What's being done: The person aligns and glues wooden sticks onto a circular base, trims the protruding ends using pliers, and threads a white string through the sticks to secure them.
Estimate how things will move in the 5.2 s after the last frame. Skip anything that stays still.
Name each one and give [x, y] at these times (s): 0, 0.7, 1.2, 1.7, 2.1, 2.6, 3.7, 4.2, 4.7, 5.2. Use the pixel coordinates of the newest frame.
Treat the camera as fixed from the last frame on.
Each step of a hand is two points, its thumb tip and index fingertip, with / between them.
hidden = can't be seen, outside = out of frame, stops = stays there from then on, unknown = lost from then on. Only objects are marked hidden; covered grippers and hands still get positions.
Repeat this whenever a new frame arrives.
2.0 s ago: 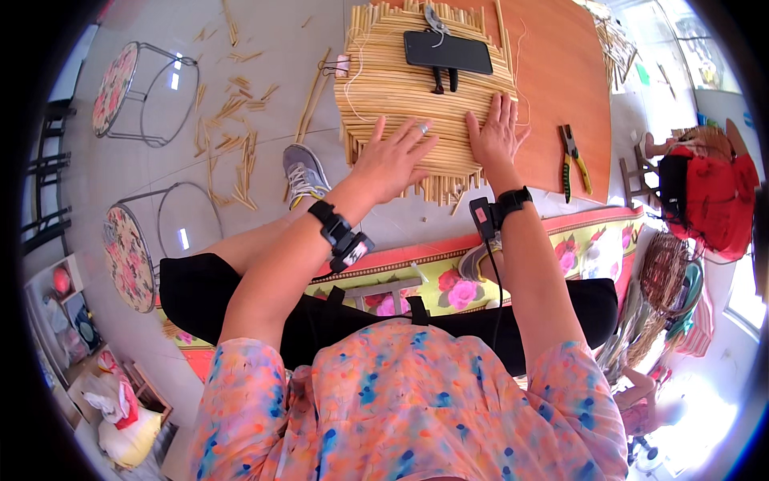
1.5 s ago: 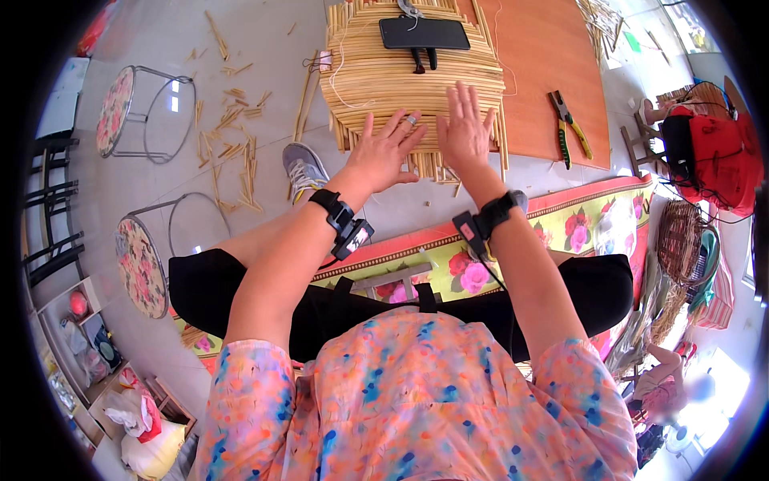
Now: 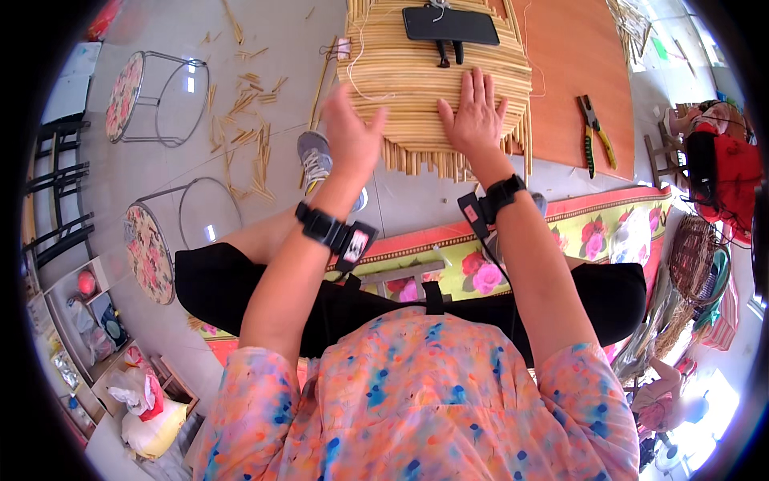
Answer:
left hand: [390, 109]/[353, 81] [411, 141]/[410, 143] [416, 140]/[411, 141] [426, 160]/[422, 161] [420, 162]/[418, 165] [388, 175]/[376, 167] [436, 154]/[449, 118] [435, 155]/[451, 120] [447, 150]/[461, 113] [449, 148]/[462, 110]

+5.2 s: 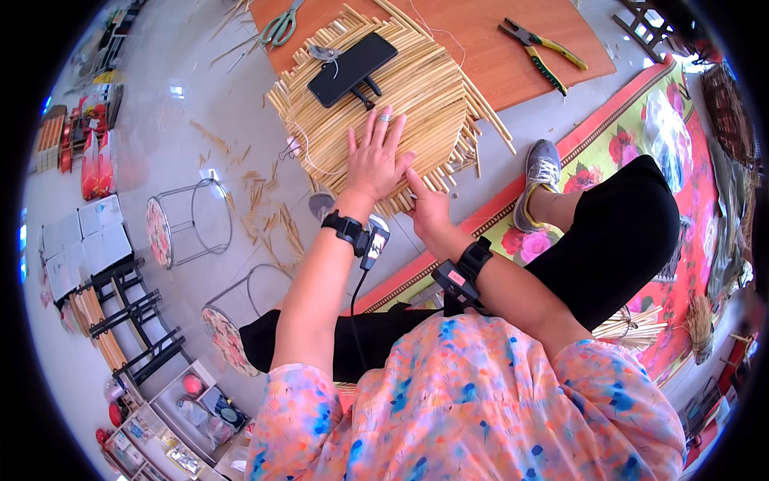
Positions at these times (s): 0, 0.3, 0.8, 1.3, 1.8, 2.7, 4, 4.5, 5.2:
left hand: [412, 153]/[401, 115] [384, 165]/[385, 139] [400, 200]/[399, 172] [401, 197]/[401, 171] [398, 196]/[401, 172] [352, 165]/[346, 161] [352, 185]/[349, 186] [361, 171]/[358, 174] [352, 170]/[350, 169]
right hand: [409, 171]/[410, 174] [412, 167]/[415, 169] [420, 161]/[420, 159] [421, 165]/[421, 160] [416, 167]/[415, 168] [416, 171]/[419, 171] [412, 171]/[415, 171] [411, 171]/[416, 173] [411, 165]/[414, 165]

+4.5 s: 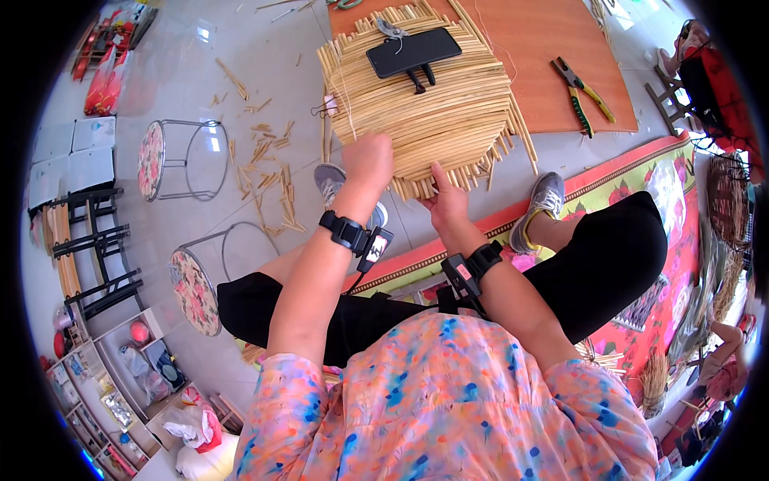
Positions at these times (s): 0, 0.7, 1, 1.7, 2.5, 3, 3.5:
white string with needle: [350, 117] [350, 106] [348, 112] [348, 107] [352, 122] [304, 131] [337, 238]
left hand: [387, 149]/[383, 151] [379, 145]/[377, 144] [398, 141]/[391, 136] [376, 142]/[376, 144] [391, 155]/[389, 151] [276, 152]/[275, 154] [263, 324]/[255, 325]

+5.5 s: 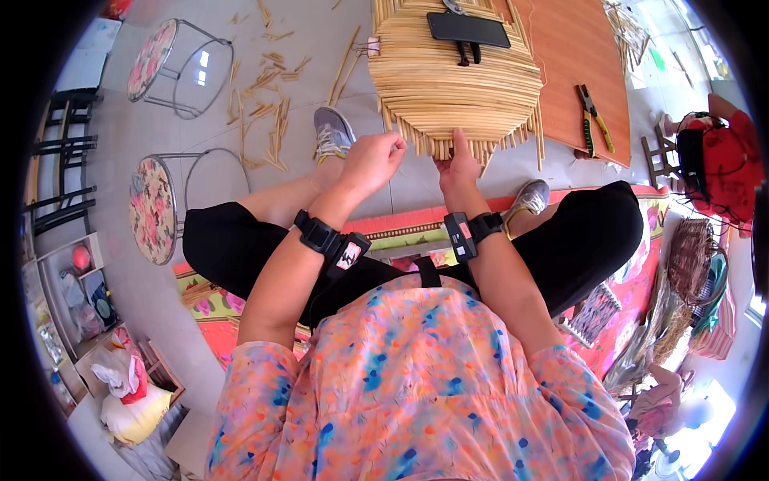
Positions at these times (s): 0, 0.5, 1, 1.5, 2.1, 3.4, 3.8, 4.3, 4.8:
white string with needle: [400, 127] [391, 191] [401, 171] hidden hidden [418, 145] stops
left hand: [402, 149]/[399, 149] [397, 174]/[396, 177] [404, 158]/[405, 160] [403, 156]/[405, 158] [411, 154]/[412, 157] [413, 152]/[414, 154] stops
right hand: [457, 129]/[456, 132] [458, 129]/[456, 133] [465, 128]/[458, 131] [462, 130]/[447, 143] stops

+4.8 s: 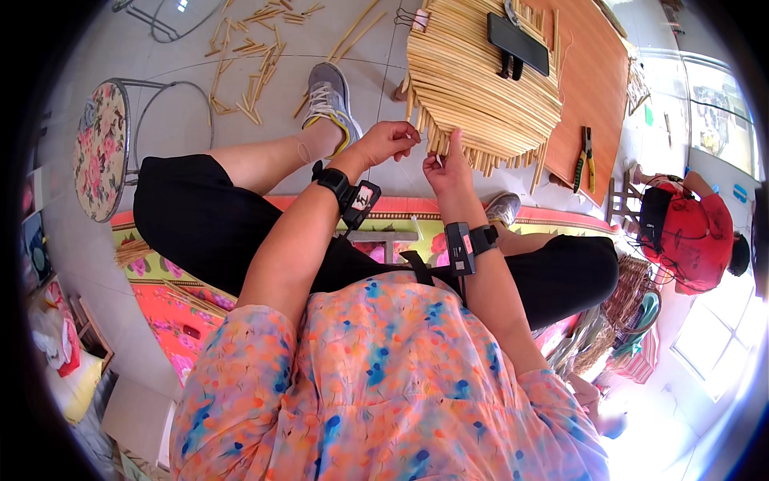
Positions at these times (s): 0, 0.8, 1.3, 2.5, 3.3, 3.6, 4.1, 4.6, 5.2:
left hand: [416, 143]/[418, 142] [422, 138]/[420, 142] [419, 138]/[417, 142] [418, 136]/[416, 140] [417, 134]/[419, 137] [420, 133]/[423, 133] [422, 133]/[428, 132] [432, 135]/[438, 121] [413, 128]/[409, 121]

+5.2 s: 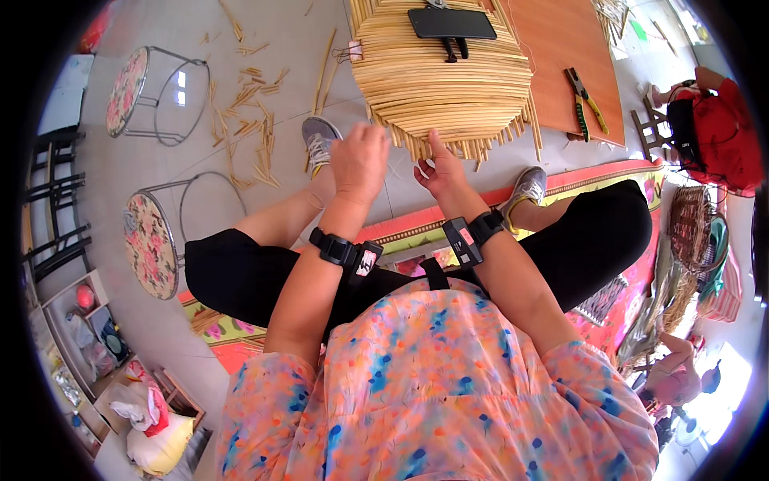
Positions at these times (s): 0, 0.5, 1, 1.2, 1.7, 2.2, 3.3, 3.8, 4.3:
white string with needle: hidden hidden hidden [437, 144] [409, 142] [415, 164] [426, 162] hidden hidden
left hand: [392, 147]/[386, 143] [424, 144]/[423, 141] [446, 125]/[442, 131] [406, 65]/[409, 73] [367, 100]/[367, 87] [408, 142]/[404, 140] [412, 152]/[412, 147] stops
right hand: [431, 129]/[428, 140] [426, 129]/[422, 142] [423, 132]/[423, 141] [422, 131]/[424, 142] [424, 130]/[422, 141] [421, 130]/[425, 143] [428, 136]/[422, 143] [455, 130]/[442, 133] [444, 127]/[439, 134]

